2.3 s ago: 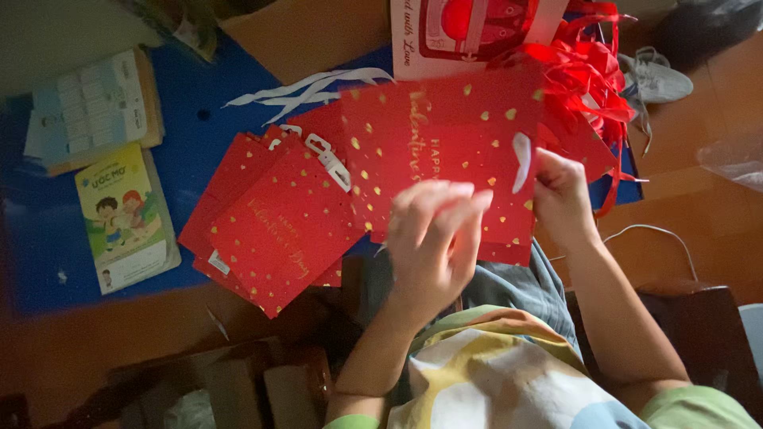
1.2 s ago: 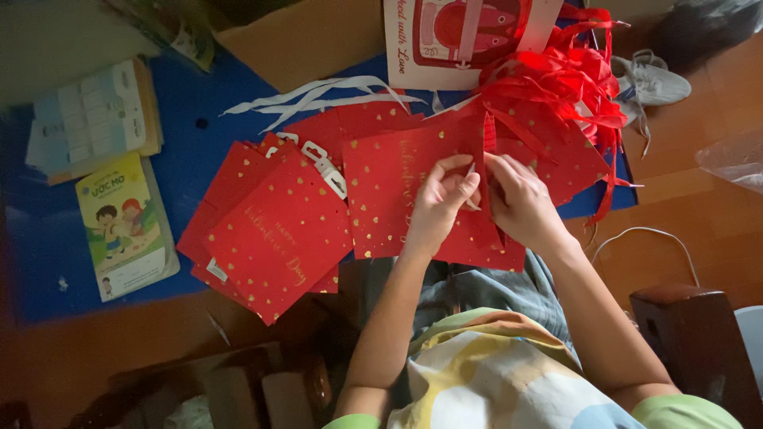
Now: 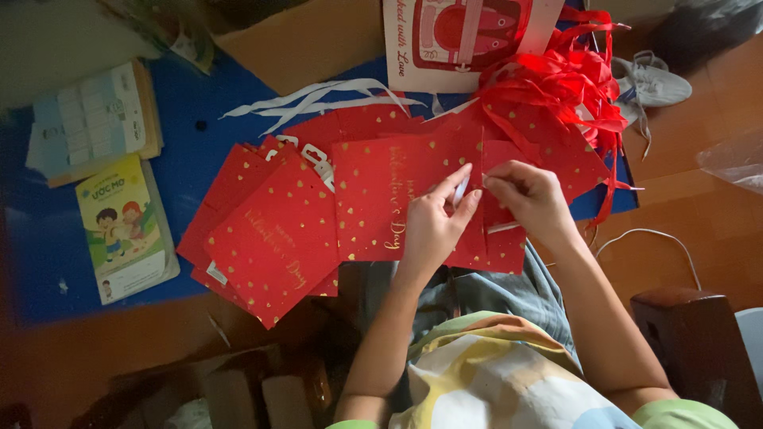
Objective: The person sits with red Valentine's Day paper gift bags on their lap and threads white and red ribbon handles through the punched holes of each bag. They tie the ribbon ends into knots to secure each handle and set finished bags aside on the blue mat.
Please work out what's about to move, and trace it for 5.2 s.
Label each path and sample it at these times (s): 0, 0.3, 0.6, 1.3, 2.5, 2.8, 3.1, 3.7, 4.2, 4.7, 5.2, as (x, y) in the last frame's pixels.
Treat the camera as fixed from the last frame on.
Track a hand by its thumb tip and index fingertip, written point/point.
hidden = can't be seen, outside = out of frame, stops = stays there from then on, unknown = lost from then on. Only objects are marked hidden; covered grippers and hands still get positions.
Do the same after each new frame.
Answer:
red Valentine's gift bag: (408, 198) (405, 202) (417, 198) (425, 200) (426, 199) (426, 199) (424, 199) stops
white ribbon handle: (461, 189) (460, 185) (471, 221) (474, 201) (480, 220) (477, 203) (477, 221) (464, 174) (457, 175) (452, 162) (435, 159)
left hand: (474, 196)/(466, 171) (462, 187)/(459, 177) (473, 190)/(470, 184) (484, 184)/(477, 176) (485, 188)/(484, 181) (484, 186)/(476, 178) (477, 184)/(478, 181) (472, 179)/(461, 151) (453, 174)/(450, 170) (472, 176)/(464, 175) (474, 174)/(469, 165)
right hand: (491, 184)/(487, 180) (487, 187)/(487, 178) (494, 184)/(492, 170) (497, 187)/(495, 180) (507, 196)/(506, 181) (506, 197)/(504, 185) (502, 192)/(495, 180) (491, 181)/(486, 171) stops

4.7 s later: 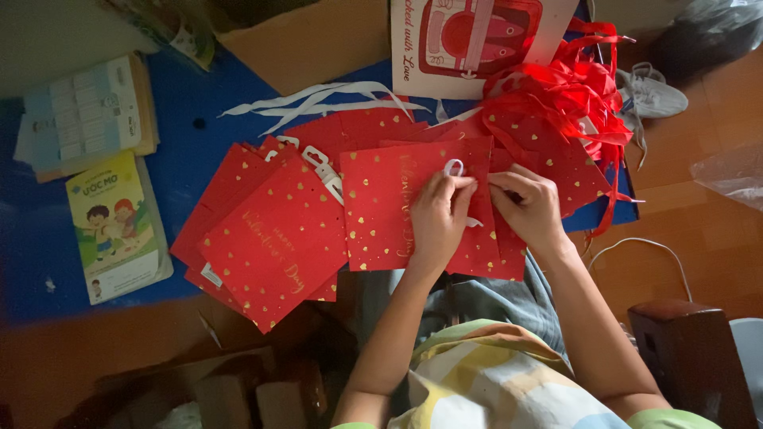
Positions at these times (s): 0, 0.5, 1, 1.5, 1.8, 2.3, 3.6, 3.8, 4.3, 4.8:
white ribbon handle: (454, 169) (437, 165) (436, 163) (437, 164) (436, 164) (433, 164) (399, 190) (386, 193) (383, 180) (395, 182)
left hand: (473, 184)/(466, 182) (476, 181)/(471, 173) (465, 180)/(461, 178) (475, 182)/(469, 176) (473, 181)/(467, 179) (467, 180)/(460, 179) (427, 186)/(409, 168) (492, 232)/(474, 200) (472, 197)/(460, 196) (489, 230)/(464, 216)
right hand: (493, 190)/(488, 177) (495, 187)/(491, 175) (494, 184)/(494, 174) (493, 185)/(494, 173) (492, 191)/(489, 179) (489, 188)/(488, 177) (500, 184)/(498, 172) (498, 183)/(497, 172) (494, 199)/(487, 183) (495, 220)/(491, 202)

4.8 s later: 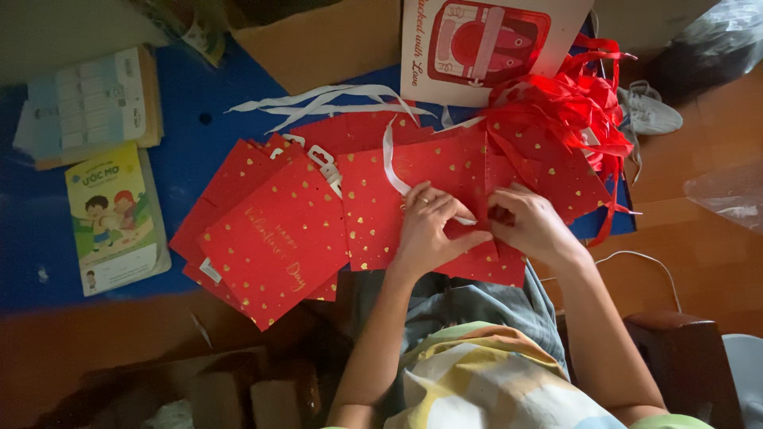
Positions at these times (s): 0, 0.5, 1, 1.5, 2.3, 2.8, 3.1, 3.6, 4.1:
white ribbon handle: (398, 185) (399, 185) (399, 183) (397, 175) (389, 177) (481, 211) (522, 184) stops
left hand: (489, 236)/(465, 221) (488, 220)/(465, 218) (481, 212)/(463, 221) (474, 212)/(460, 219) stops
right hand: (494, 227)/(491, 208) (491, 222)/(493, 206) (490, 218)/(487, 202) (491, 219)/(484, 202) (487, 215)/(487, 206) (492, 206)/(492, 198) (486, 225)/(484, 210) stops

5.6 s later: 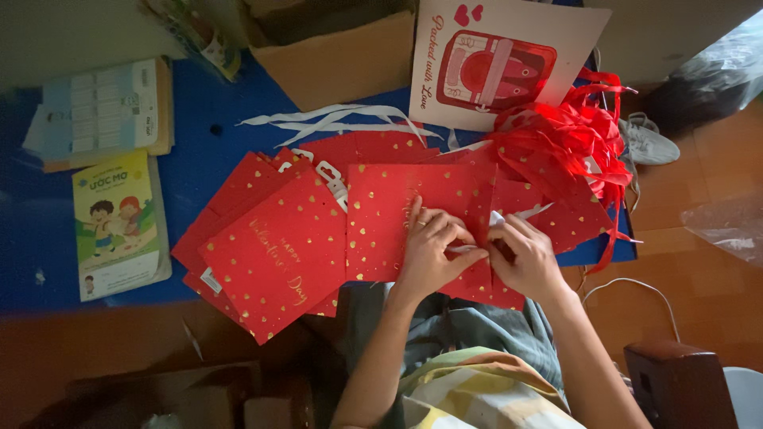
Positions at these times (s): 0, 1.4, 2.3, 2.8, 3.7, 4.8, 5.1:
left hand: (483, 254)/(466, 243) (477, 256)/(465, 243) (467, 251)/(462, 247) (467, 253)/(466, 248) (477, 255)/(463, 253) (473, 267)/(468, 254) (474, 246)/(461, 245)

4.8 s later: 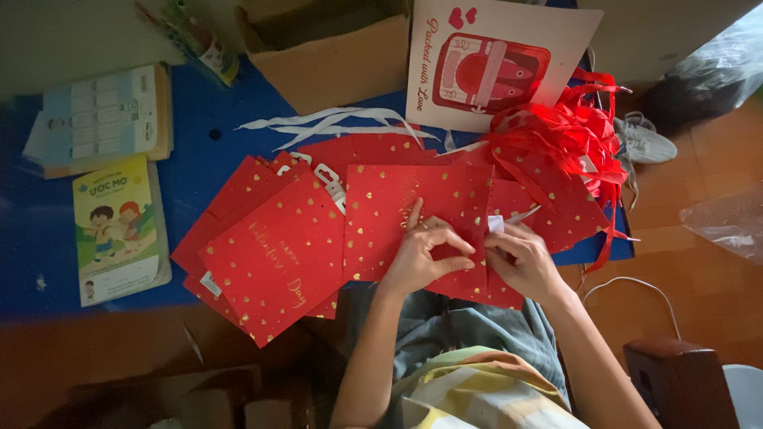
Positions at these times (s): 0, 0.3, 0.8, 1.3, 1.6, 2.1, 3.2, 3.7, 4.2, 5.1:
red Valentine's gift bag: (417, 229) (417, 229) (418, 228) (418, 228) (414, 227) (418, 225) (425, 224) (420, 224) (414, 225) (394, 201)
white ribbon handle: (496, 224) (496, 225) (498, 223) (499, 222) (501, 221) (500, 249) (374, 112) (344, 114) stops
left hand: (472, 267)/(467, 255) (473, 246)/(460, 245) (474, 250)/(465, 249) (481, 256)/(475, 252) (489, 252)/(468, 224) (507, 267)/(507, 245) (321, 125)/(276, 100) (453, 279)/(440, 207) (466, 306)/(443, 227) (436, 250)/(448, 209)
right hand: (489, 253)/(487, 245) (489, 256)/(487, 246) (492, 252)/(489, 242) (497, 250)/(491, 241) (493, 253)/(487, 237) (508, 275)/(496, 269) (437, 98)/(425, 78) (516, 174)/(506, 148) (503, 238)/(490, 200) (480, 239)/(473, 205)

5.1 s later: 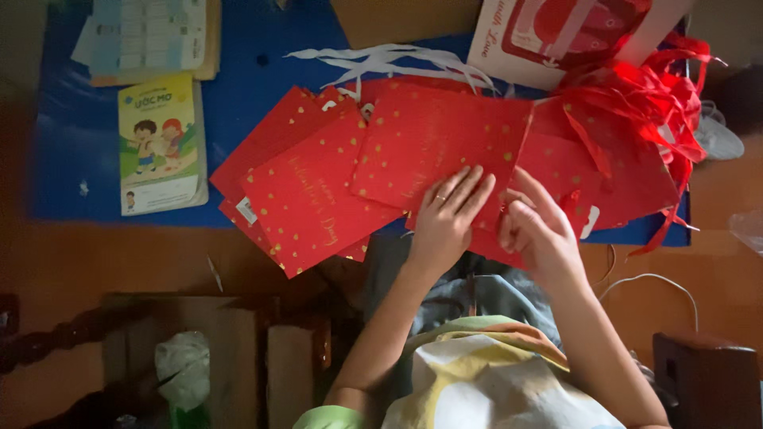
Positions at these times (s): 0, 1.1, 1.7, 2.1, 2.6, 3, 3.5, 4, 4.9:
red Valentine's gift bag: (439, 153) (316, 168) stops
red Valentine's gift bag: (525, 200) (497, 194) (472, 200) (464, 202) (454, 203) (458, 206) (450, 202) stops
red ribbon handle: (571, 200) (571, 200) (547, 199) (534, 199) (524, 210) (517, 221) (521, 201) (514, 206) (506, 205)
left hand: (470, 212)/(492, 171) (506, 220)/(503, 197) (534, 209)/(522, 207) (516, 206)/(504, 205) (502, 219)/(501, 212) (498, 216)/(508, 208) (512, 206)/(512, 195) (504, 196)/(500, 189) (508, 189)/(501, 184)
right hand: (519, 207)/(516, 172) (557, 232)/(549, 218) (564, 207)/(570, 180) (559, 213)/(561, 187) (528, 234)/(523, 199) (527, 214)/(521, 211) (528, 212)/(530, 201) stops

